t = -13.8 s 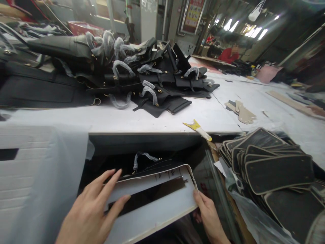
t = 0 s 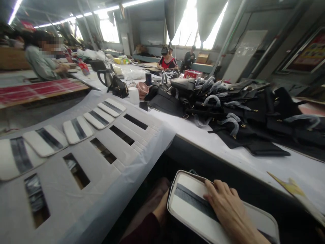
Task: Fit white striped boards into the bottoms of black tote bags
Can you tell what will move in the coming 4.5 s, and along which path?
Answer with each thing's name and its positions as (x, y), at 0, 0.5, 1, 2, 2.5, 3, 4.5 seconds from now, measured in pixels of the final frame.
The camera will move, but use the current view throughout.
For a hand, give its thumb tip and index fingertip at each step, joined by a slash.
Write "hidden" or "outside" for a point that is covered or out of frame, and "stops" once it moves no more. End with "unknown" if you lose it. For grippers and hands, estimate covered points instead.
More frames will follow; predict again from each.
black tote bag with slotted white insert: hidden hidden (223, 203) (220, 197) (227, 201) (226, 202) (244, 211)
white board with black stripe: (218, 213) (220, 219) (221, 214) (220, 215) (223, 216) (225, 214) (233, 222)
right hand: (209, 194)/(206, 188) (183, 208)/(178, 186) (183, 207)/(174, 190) (184, 209)/(175, 187) (184, 209)/(179, 184) (184, 208)/(182, 181) (187, 210)/(183, 183)

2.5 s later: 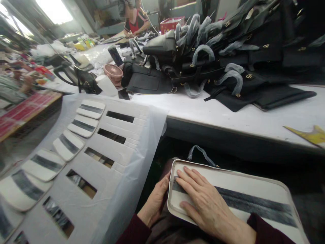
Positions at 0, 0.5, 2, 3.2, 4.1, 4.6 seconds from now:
black tote bag with slotted white insert: (231, 207) (231, 203) (243, 206) (241, 199) (227, 199) (225, 201)
white board with black stripe: (231, 202) (232, 199) (243, 203) (242, 200) (229, 201) (231, 208)
left hand: (169, 177)/(177, 171) (172, 185)/(174, 183) (178, 180)/(171, 183) (180, 179)/(171, 178) (176, 176)/(172, 162) (176, 179)/(188, 168)
right hand: (187, 200)/(176, 177) (186, 199)/(178, 173) (189, 202)/(180, 175) (190, 199)/(180, 173) (187, 206)/(178, 172) (207, 188)/(196, 158)

